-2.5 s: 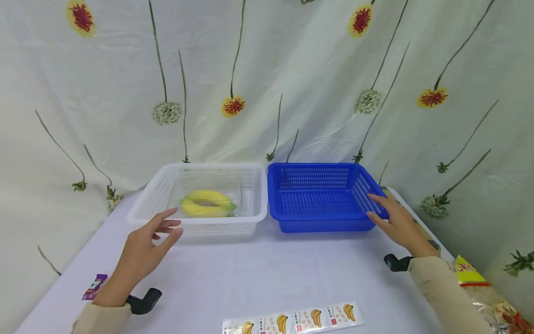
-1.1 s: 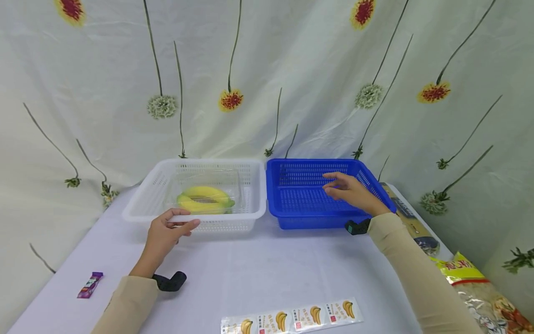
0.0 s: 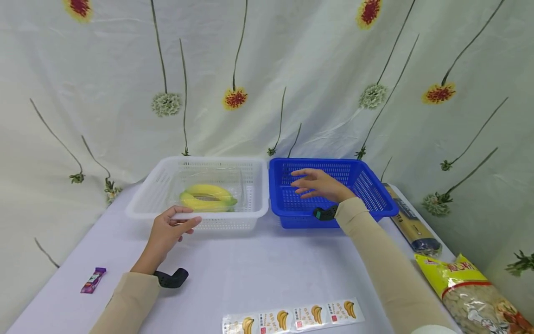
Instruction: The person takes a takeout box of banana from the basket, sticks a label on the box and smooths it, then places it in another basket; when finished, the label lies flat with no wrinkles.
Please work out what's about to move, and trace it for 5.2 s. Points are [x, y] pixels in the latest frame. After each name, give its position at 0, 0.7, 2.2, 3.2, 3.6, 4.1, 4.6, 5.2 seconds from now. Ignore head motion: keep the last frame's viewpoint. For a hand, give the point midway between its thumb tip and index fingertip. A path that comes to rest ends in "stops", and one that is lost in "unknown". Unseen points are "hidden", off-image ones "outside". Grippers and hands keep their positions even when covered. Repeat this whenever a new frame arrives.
clear plastic takeout box of bananas: [209, 191] [209, 191] [209, 191] [209, 191] [206, 192] [208, 190] [216, 184] [223, 173]
right hand: [283, 178] [264, 176] [229, 173] [223, 181] [222, 180] [223, 176] [231, 167] [239, 156]

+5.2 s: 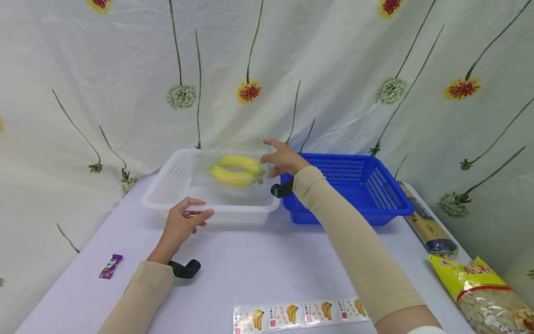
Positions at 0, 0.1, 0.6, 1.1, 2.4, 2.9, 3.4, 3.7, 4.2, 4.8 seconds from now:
clear plastic takeout box of bananas: [235, 167] [238, 167] [252, 163] [267, 161] [294, 194] [298, 209] [301, 231] [303, 238] [302, 252] [298, 254]
right hand: [251, 150] [254, 150] [272, 148] [294, 150] [325, 183] [334, 198] [339, 218] [341, 225] [337, 241] [330, 245]

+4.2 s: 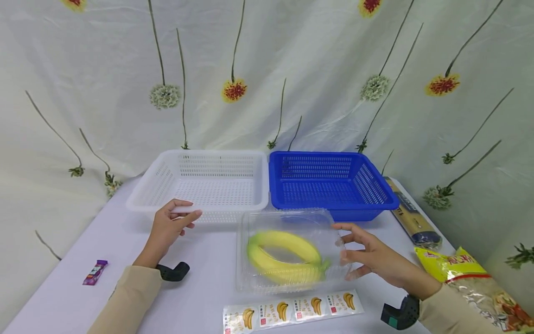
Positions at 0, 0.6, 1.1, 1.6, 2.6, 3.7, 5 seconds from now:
banana label sticker: [241, 318] [241, 318] [241, 318] [241, 318] [241, 318] [243, 316] [267, 319]
left hand: [187, 208] [187, 209] [184, 206] [202, 261] [211, 322] [223, 323] [228, 234]
right hand: [324, 238] [318, 242] [317, 239] [318, 228] [256, 312] [238, 323] [265, 308]

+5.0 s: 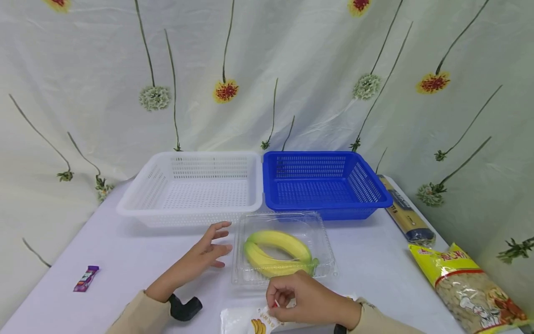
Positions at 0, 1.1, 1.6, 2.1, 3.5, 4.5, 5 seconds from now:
banana label sticker: [261, 322] [277, 253] [286, 235] [285, 237] stops
left hand: [222, 236] [237, 233] stops
right hand: [260, 310] [269, 252] [280, 231] [278, 233] [271, 240] [327, 195] [371, 175]

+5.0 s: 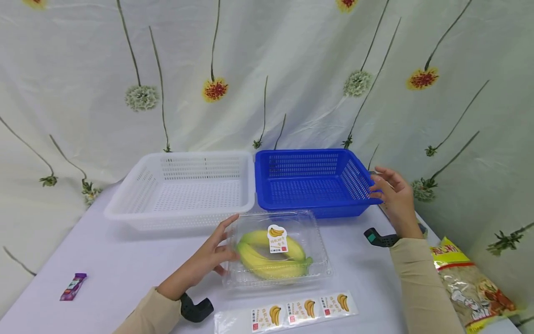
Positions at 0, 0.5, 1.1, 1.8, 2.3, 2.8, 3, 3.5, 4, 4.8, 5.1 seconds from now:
clear plastic takeout box of bananas: [275, 249] [276, 249] [276, 250] [284, 259] [282, 240] [291, 198] [297, 188] [303, 171] [310, 168] [315, 176] [312, 180]
banana label sticker: [278, 239] [278, 239] [278, 240] [287, 248] [282, 227] [289, 186] [295, 174] [299, 156] [309, 154] [315, 165] [313, 171]
left hand: [227, 234] [229, 237] [230, 237] [235, 242] [225, 221] [232, 182] [238, 171] [248, 154] [260, 153] [272, 162] [273, 165]
right hand: [363, 173] [372, 185] [358, 189] stops

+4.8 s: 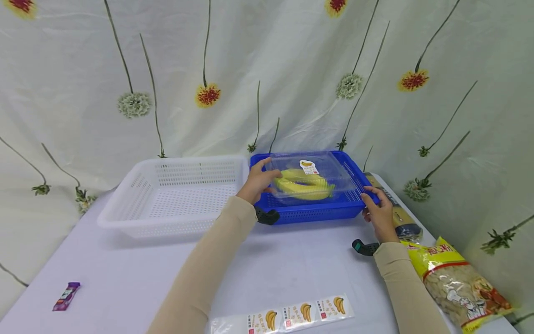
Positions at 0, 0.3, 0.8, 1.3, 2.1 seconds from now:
left hand: [266, 166] [267, 168] [268, 169] [271, 171] [272, 175]

